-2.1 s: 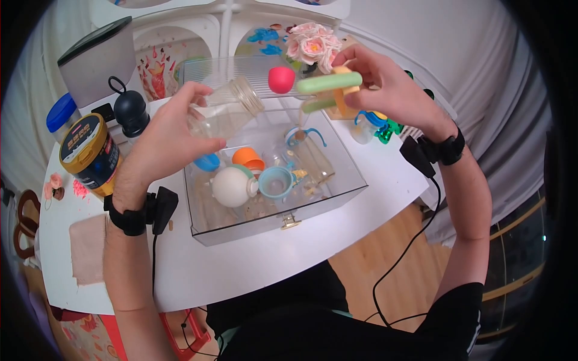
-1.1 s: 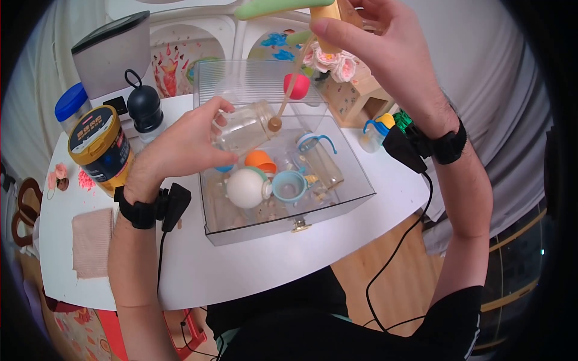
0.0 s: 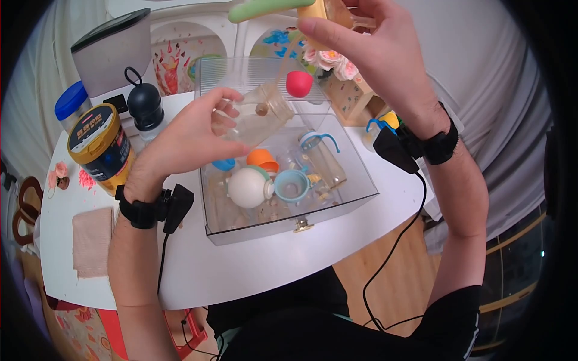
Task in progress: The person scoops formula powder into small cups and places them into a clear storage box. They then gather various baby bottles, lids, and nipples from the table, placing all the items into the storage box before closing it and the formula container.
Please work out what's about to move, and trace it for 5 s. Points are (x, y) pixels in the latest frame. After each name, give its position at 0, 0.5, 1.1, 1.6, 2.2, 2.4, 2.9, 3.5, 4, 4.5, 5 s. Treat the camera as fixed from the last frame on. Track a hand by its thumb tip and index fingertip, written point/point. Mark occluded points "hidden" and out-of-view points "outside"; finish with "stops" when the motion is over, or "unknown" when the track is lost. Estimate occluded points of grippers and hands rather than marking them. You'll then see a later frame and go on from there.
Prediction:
wide clear baby bottle body: (256, 116) (246, 88) (224, 92) (222, 106) (228, 97) (229, 94) (221, 86) (224, 96) (221, 106) (237, 87) (233, 92)
yellow straw lid with green handles: (314, 20) (294, 67) (268, 83) (260, 100) (267, 97) (270, 97) (263, 91) (266, 96) (260, 101) (276, 93) (273, 94)
left hand: (243, 151)/(239, 102) (247, 123)/(232, 72) (204, 75)/(212, 79) (202, 74)/(208, 105) (207, 75)/(214, 82) (207, 79)/(214, 69) (200, 82)/(207, 58) (205, 79)/(210, 76) (203, 76)/(209, 91) (238, 110)/(228, 54) (223, 86)/(215, 65)
right hand: (296, 25)/outside (287, 62)/(293, 51) (264, 95)/(263, 70) (258, 125)/(258, 73) (257, 123)/(260, 75) (257, 123)/(264, 69) (270, 104)/(266, 74) (259, 119)/(272, 65) (258, 127)/(266, 64) (275, 89)/(269, 76) (270, 98)/(263, 80)

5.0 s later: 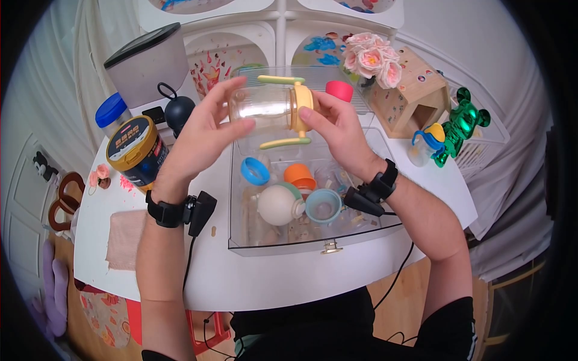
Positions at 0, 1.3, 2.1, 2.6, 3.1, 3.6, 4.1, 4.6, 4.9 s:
wide clear baby bottle body: (260, 107) (266, 105) (262, 111) (255, 104) (204, 66) (206, 67) (212, 72) (195, 70) (190, 68)
yellow straw lid with green handles: (303, 108) (306, 106) (302, 109) (299, 101) (245, 43) (247, 43) (253, 54) (231, 49) (226, 47)
left hand: (246, 103)/(243, 79) (254, 118)/(244, 73) (253, 114)/(248, 91) (253, 124)/(242, 75) (204, 75)/(184, 54) (207, 78)/(183, 53) (216, 82)/(192, 57) (199, 78)/(174, 58) (197, 77)/(170, 57)
right hand: (298, 113)/(294, 93) (302, 107)/(298, 96) (298, 113)/(298, 93) (297, 115)/(300, 82) (329, 110)/(322, 100) (321, 248)/(330, 240) (347, 119)/(325, 106) (272, 106)/(266, 78) (287, 122)/(283, 111)

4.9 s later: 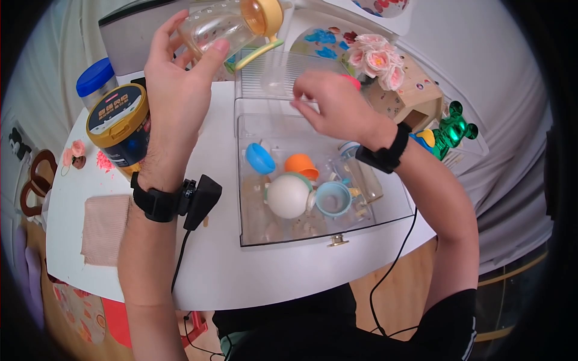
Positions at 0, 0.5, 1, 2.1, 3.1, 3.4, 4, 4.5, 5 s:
wide clear baby bottle body: (215, 30) (221, 28) (229, 31) (240, 41) (286, 85) (282, 87) (303, 108) (436, 132) (427, 175)
yellow straw lid with green handles: (264, 15) (274, 17) (281, 24) (294, 33) (341, 89) (340, 91) (365, 101) (463, 128) (439, 171)
orange bottle cap: (302, 166) (302, 166) (302, 166) (330, 123) (375, 96) (382, 98) (404, 107) (478, 126) (446, 168)
left hand: (226, 40)/(190, 14) (233, 44)/(197, 13) (240, 45)/(207, 13) (251, 53)/(220, 20) (290, 83)/(280, 59) (292, 79)/(288, 65) (303, 88)/(309, 82) (291, 161)/(297, 132) (279, 174)/(283, 142)
right hand: (301, 109)/(297, 97) (305, 137)/(285, 131) (359, 156)/(343, 144) (327, 138)/(319, 106) (368, 115)/(367, 71) (371, 115)/(372, 74) (413, 98)/(385, 93) (477, 112)/(471, 123) (443, 158)/(453, 166)

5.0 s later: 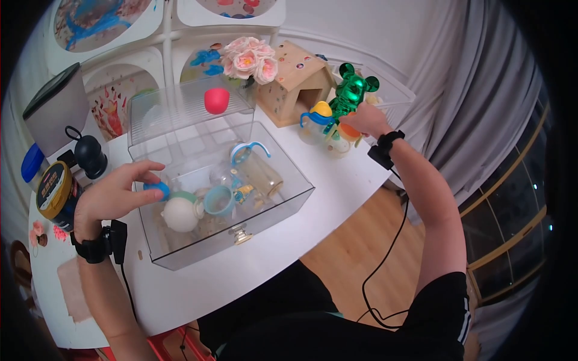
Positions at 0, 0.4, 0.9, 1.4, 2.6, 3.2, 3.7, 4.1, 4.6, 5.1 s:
white and mint domed lid: (182, 213) (182, 213) (182, 213) (174, 204) (263, 103) (264, 96) (275, 82) (295, 71) (259, 116) (260, 109)
clear bottle with cartoon print: (233, 187) (233, 187) (233, 187) (233, 187) (233, 187) (233, 187) (237, 161) (238, 161) (243, 154) (235, 139)
left hand: (160, 197)/(163, 170) (160, 196)/(164, 172) (153, 192)/(164, 173) (138, 173)/(154, 148) (169, 163)/(179, 147) (229, 176)/(212, 175) (236, 166)/(222, 135) (247, 169)/(226, 131) (257, 167)/(245, 136) (255, 149)/(245, 124)
right hand: (341, 121)/(359, 124) (327, 119)/(350, 129) (244, 144)/(218, 124) (180, 219)/(168, 193) (269, 88)/(251, 88) (261, 110)/(259, 86) (275, 95)/(272, 65) (293, 85)/(286, 59) (265, 137)/(248, 102) (266, 128)/(253, 91)

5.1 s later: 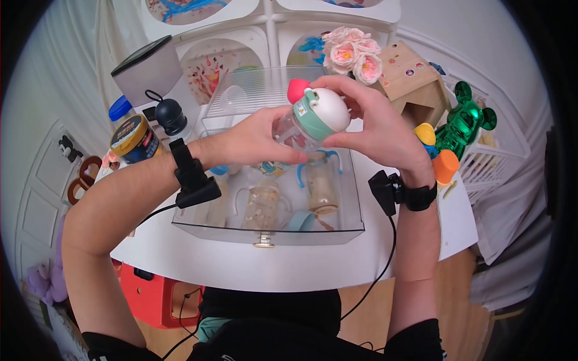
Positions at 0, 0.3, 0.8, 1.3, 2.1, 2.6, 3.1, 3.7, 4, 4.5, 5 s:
white and mint domed lid: (322, 114) (323, 122) (311, 123) (306, 131) (325, 119) (326, 115) (335, 85) (454, 186) (459, 193) (450, 190) (450, 190)
clear bottle with cartoon print: (287, 142) (289, 143) (280, 137) (277, 141) (294, 136) (293, 130) (315, 92) (446, 213) (447, 213) (435, 213) (435, 213)
left hand: (305, 161)/(312, 127) (302, 164)/(300, 133) (289, 165)/(284, 128) (283, 169)/(280, 129) (301, 162)/(296, 113) (292, 165)/(279, 118) (215, 192)/(224, 130) (211, 206)/(224, 155) (212, 204)/(224, 156) (212, 204)/(227, 154) (213, 196)/(227, 158)
right hand: (323, 139)/(314, 91) (317, 118)/(327, 104) (310, 128)/(315, 96) (302, 126)/(302, 108) (313, 103)/(319, 109) (314, 95)/(320, 102) (378, 79)/(388, 73) (471, 177)/(492, 171) (467, 183)/(485, 177) (472, 172)/(482, 181) (386, 137)/(375, 127)

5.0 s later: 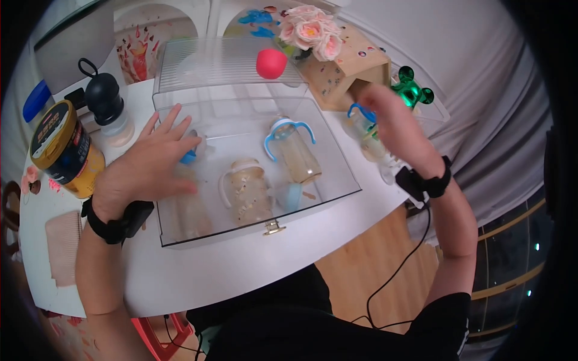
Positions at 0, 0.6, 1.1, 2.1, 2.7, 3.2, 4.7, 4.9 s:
baby bottle with blue and white handles: (295, 151) (297, 152) (287, 135) (193, 97) (179, 89) (171, 84) (200, 101) (201, 99)
pale blue bottle lid: (290, 197) (290, 197) (290, 197) (287, 201) (292, 163) (273, 160) (275, 168) (275, 168)
bright blue lid with clear cap: (189, 154) (189, 154) (189, 154) (189, 154) (189, 154) (189, 154) (227, 41) (222, 49)
left hand: (187, 193)/(195, 141) (191, 192)/(194, 141) (192, 177)/(195, 120) (206, 126)/(188, 98) (199, 112)/(185, 88) (173, 83)/(182, 86) (207, 123)/(194, 99) (209, 125)/(194, 100)
right hand: (374, 111)/(364, 102) (280, 145)/(296, 125) (287, 143)/(291, 101) (289, 212)/(295, 182) (302, 172)/(290, 149) (280, 167)/(271, 148) (225, 40)/(238, 33) (225, 49)/(230, 33)

